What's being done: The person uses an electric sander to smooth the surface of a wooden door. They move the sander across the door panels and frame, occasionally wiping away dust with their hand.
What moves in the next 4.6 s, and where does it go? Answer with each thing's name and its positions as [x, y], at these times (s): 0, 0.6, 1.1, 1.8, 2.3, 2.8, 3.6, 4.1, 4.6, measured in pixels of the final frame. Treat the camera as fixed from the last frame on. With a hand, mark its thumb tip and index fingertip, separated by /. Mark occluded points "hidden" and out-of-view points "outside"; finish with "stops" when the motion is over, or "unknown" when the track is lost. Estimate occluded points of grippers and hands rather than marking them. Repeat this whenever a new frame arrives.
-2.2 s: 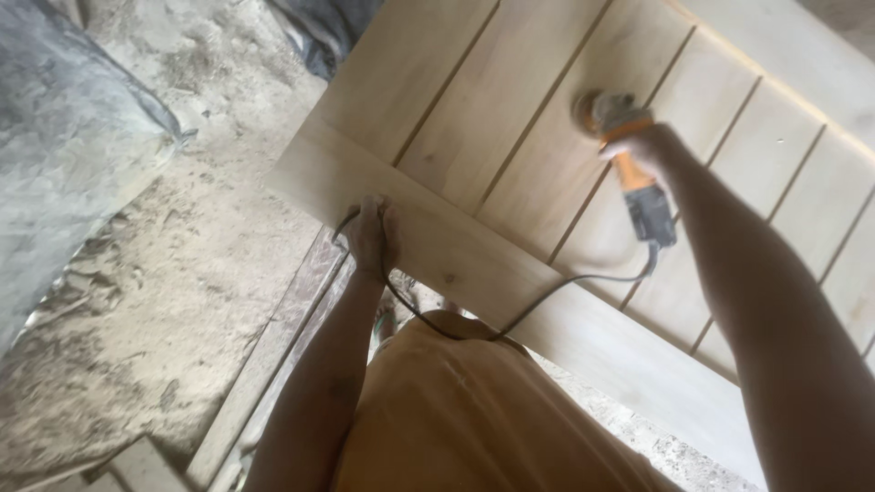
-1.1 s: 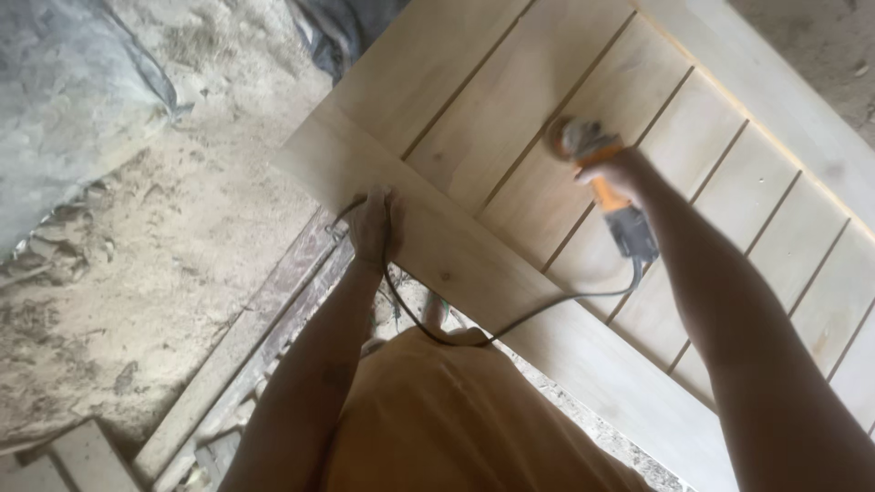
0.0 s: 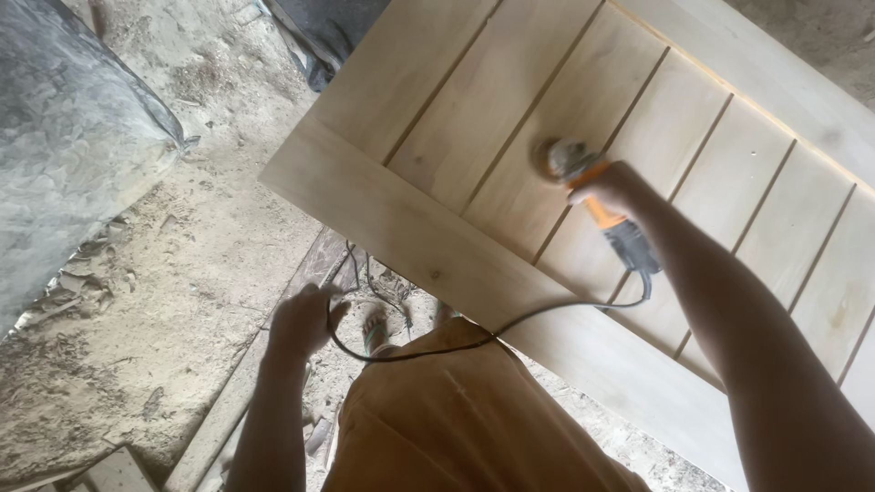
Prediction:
orange and black electric sander: [602, 201] [592, 242] [550, 252] [550, 215] [607, 165] [648, 77] [677, 77] [647, 43] [703, 97]
black power cord: [479, 343] [479, 303] [458, 331] [470, 353] [562, 327] [599, 228] [601, 221] [596, 207] [635, 205]
left hand: [352, 302]/[343, 294] [396, 363]/[386, 372] [374, 355]/[357, 365] [367, 377]/[336, 368] [456, 332]/[433, 323] [500, 293]/[484, 298] [469, 245]/[457, 245] [463, 237]/[450, 235] [502, 250]/[489, 256]
right hand: [573, 205]/[588, 196] [565, 247]/[580, 236] [524, 259]/[543, 245] [531, 238]/[542, 224] [580, 164]/[590, 155] [622, 75]/[639, 69] [649, 74]/[659, 68] [614, 48]/[625, 33] [675, 95]/[682, 87]

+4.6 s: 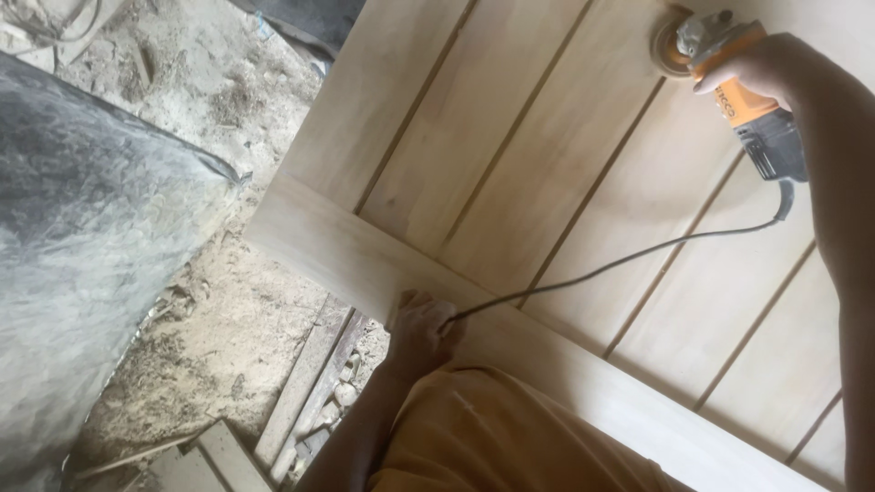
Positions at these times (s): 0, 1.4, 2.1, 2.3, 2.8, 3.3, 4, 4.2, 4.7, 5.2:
orange and black electric sander: [740, 93] [755, 111] [800, 140] [780, 169] [762, 118] [697, 213] [723, 163] [757, 129] [696, 261] [644, 371]
black power cord: [618, 262] [641, 299] [646, 298] [640, 302] [634, 305] [601, 408] [612, 373] [621, 325] [584, 471] outside
left hand: [463, 316]/[449, 323] [479, 337]/[466, 336] [482, 338]/[469, 333] [480, 336]/[466, 333] [474, 334]/[465, 332] [463, 395]/[463, 384] [494, 407]/[493, 393] [488, 391]/[489, 378] [445, 458]/[450, 444] [427, 457]/[433, 442]
right hand: [698, 95]/[715, 79] [716, 110]/[723, 91] [758, 135]/[766, 122] [737, 166]/[759, 153] [719, 117]/[732, 105] [657, 222]/[677, 209] [682, 165]/[694, 148] [720, 126]/[738, 110] [662, 255]/[675, 246] [609, 370]/[631, 354]

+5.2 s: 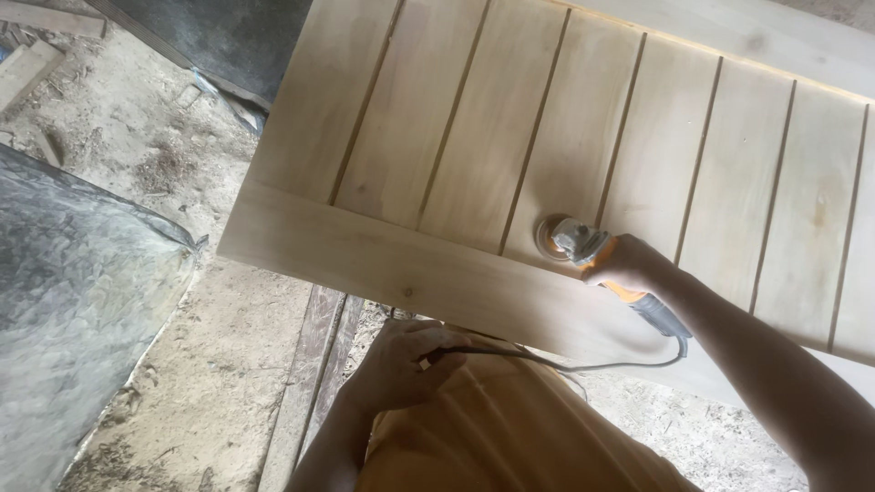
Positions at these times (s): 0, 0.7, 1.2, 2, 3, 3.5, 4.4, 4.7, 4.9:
orange and black electric sander: [615, 273] [592, 283] [669, 250] [730, 108] [728, 318] [748, 152] [610, 247] [605, 253] [626, 191]
black power cord: [563, 368] [527, 404] [603, 383] [654, 250] [638, 420] [709, 274] [601, 390] [585, 389] [596, 335]
left hand: [461, 358]/[462, 343] [442, 384]/[445, 371] [493, 369]/[499, 352] [538, 323]/[538, 307] [517, 411]/[523, 392] [597, 363]/[589, 340] [502, 412]/[509, 401] [491, 405]/[494, 391] [506, 383]/[507, 366]
right hand: [588, 282]/[600, 266] [565, 287]/[578, 273] [638, 249]/[654, 239] [701, 97]/[717, 88] [699, 299]/[708, 294] [722, 139]/[741, 133] [585, 249]/[595, 238] [580, 258]/[592, 245] [599, 194]/[612, 187]

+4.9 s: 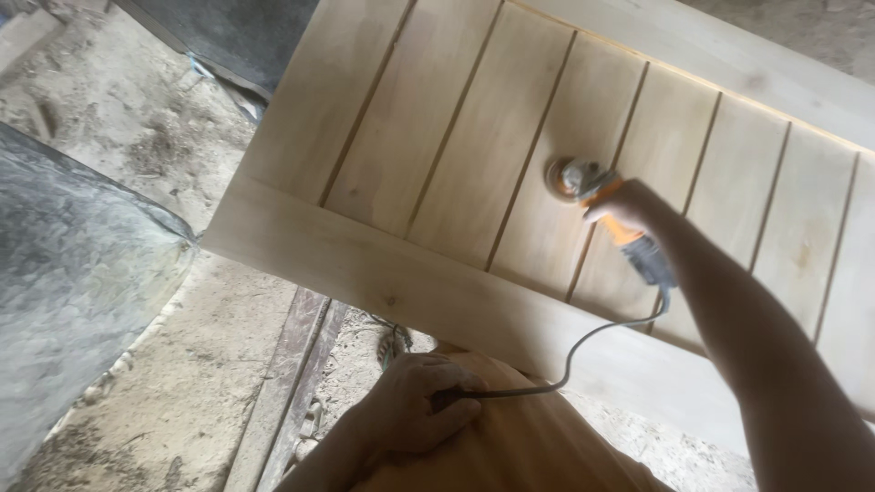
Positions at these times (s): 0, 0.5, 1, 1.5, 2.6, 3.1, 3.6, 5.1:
orange and black electric sander: [615, 220] [638, 100] [656, 171] [588, 208] [659, 107] [601, 223] [506, 227] [427, 246]
black power cord: [567, 369] [614, 257] [597, 330] [566, 376] [624, 248] [563, 373] [450, 440] [261, 407]
left hand: [473, 411]/[476, 392] [529, 354]/[521, 329] [494, 390]/[495, 369] [473, 390]/[479, 375] [524, 334]/[525, 324] [461, 394]/[466, 374] [379, 459]/[382, 435] [165, 409]/[174, 396]
right hand: [588, 221]/[602, 215] [613, 100]/[627, 91] [627, 165]/[638, 158] [561, 218]/[573, 207] [633, 106]/[642, 97] [573, 226]/[583, 213] [478, 234]/[491, 222] [394, 233]/[414, 224]

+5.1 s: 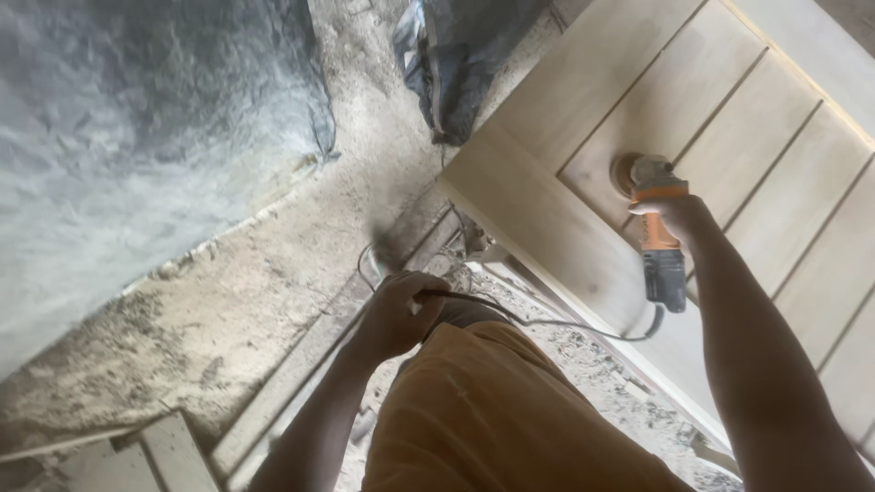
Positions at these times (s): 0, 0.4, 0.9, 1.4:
orange and black electric sander: [659, 230] [643, 208] [615, 162] [569, 133]
black power cord: [540, 323] [511, 236] [463, 234] [458, 57]
left hand: [438, 296]/[443, 287] [402, 169]/[405, 177] [384, 114]/[383, 116] outside
right hand: [633, 208]/[643, 206] [625, 181]/[640, 190] [624, 131]/[630, 141] [595, 120]/[611, 146]

